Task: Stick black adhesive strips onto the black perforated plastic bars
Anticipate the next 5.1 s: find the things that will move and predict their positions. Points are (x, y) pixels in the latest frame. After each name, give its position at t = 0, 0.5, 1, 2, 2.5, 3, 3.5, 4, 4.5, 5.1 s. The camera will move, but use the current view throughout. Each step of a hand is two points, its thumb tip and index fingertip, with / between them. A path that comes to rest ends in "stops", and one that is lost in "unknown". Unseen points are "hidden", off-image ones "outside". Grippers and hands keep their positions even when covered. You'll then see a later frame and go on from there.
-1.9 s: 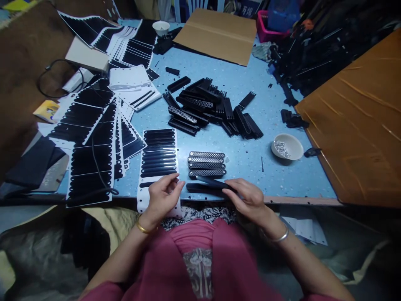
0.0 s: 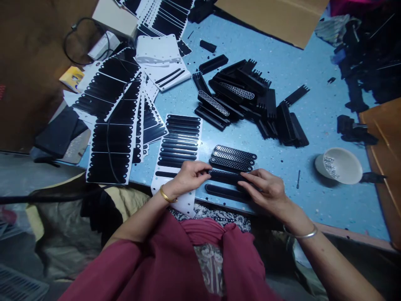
right hand: (243, 183)/(238, 175) (242, 183)/(238, 175) (241, 183)/(237, 176) (241, 181)/(238, 175) (241, 182)/(238, 175) (241, 184)/(238, 176) (243, 184)/(240, 175) (247, 189)/(250, 177) (248, 181)/(250, 184) (250, 176)/(251, 183)

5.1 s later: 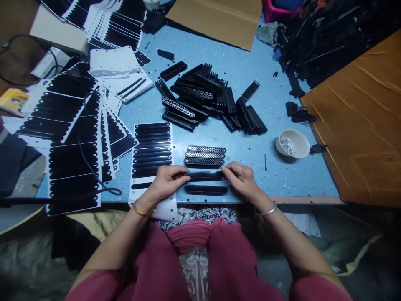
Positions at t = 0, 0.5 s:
right hand: (221, 170)/(224, 176) (208, 175)/(218, 178)

